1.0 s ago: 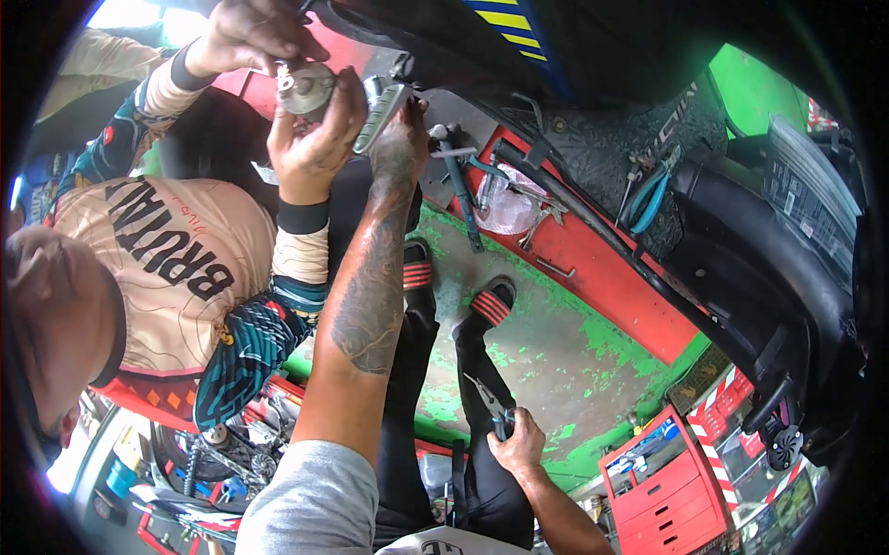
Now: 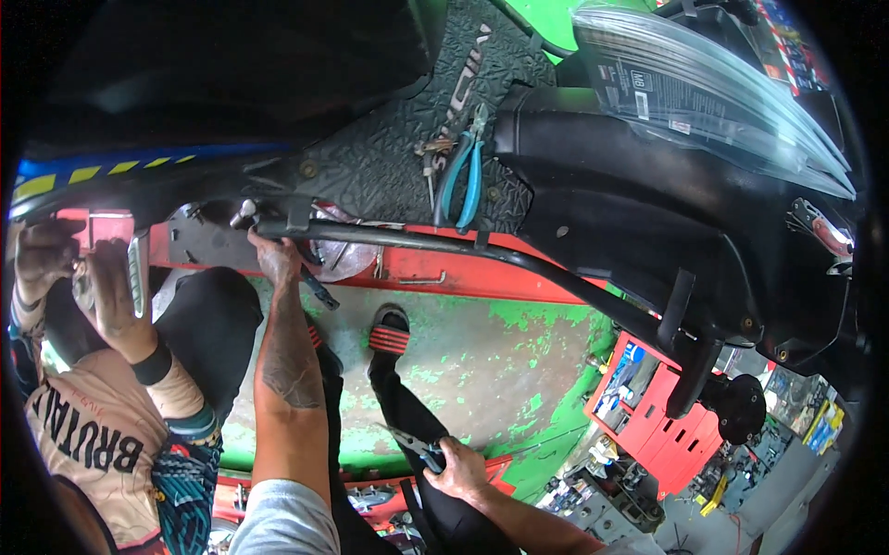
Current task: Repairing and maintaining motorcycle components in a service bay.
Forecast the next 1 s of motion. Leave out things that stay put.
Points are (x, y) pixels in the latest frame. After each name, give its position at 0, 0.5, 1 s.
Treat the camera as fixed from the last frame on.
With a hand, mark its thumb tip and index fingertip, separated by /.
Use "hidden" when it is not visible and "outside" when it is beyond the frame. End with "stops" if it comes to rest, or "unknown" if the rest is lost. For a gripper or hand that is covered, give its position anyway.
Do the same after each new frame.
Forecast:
hammer with teal handle: (294, 264) (333, 361) (279, 457)
metal pliers with dark grips: (421, 450) (446, 421) (244, 295)
left hand: (286, 231)/(261, 223) (334, 340)/(332, 340) (271, 481)/(266, 451)
right hand: (429, 466)/(443, 443) (449, 442)/(461, 420) (296, 339)/(288, 277)

